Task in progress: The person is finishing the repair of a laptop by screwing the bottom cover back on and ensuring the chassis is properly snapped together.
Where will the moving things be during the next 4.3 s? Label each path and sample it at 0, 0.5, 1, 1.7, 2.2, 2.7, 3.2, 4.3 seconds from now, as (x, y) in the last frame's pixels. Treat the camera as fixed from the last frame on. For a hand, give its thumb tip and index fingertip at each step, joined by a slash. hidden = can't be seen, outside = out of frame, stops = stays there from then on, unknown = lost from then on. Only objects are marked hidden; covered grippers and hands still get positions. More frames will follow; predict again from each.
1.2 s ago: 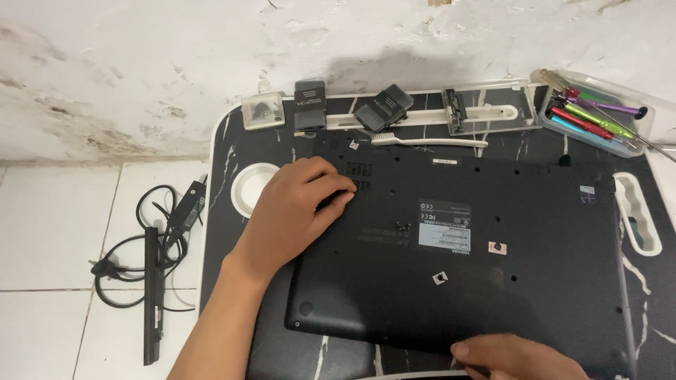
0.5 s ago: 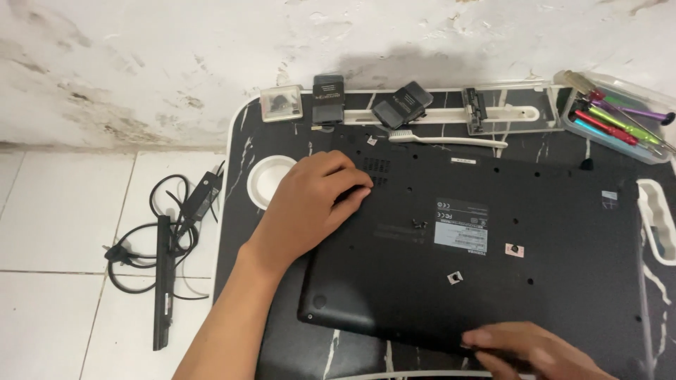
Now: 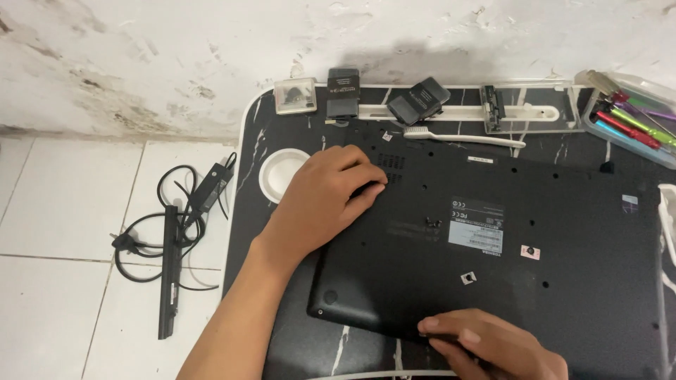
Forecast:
right hand: (429, 349)/(460, 315) (435, 352)/(407, 345) (424, 357)/(405, 335) (344, 305)/(336, 308) (414, 359)/(388, 334) (419, 335)/(394, 336) (412, 349)/(392, 333) (417, 345)/(400, 334)

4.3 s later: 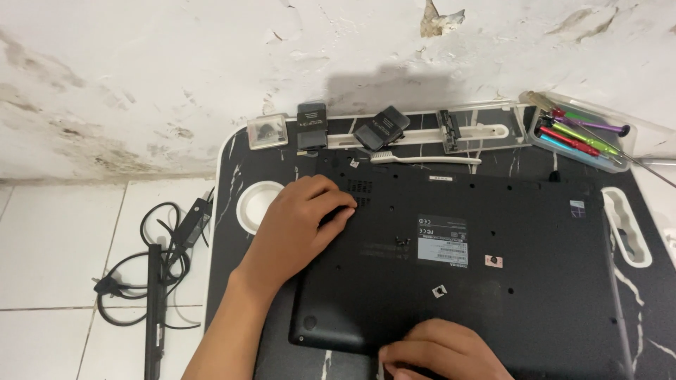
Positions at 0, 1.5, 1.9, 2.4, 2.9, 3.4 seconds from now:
left hand: (350, 211)/(355, 206) (349, 211)/(352, 207) (348, 211)/(352, 207) (347, 211)/(350, 208) (346, 212)/(345, 212) (334, 211)/(333, 213)
right hand: (393, 365)/(377, 356) outside/(394, 369) (407, 365)/(398, 357) (409, 362)/(395, 354) (405, 364)/(389, 359) (412, 369)/(392, 356)

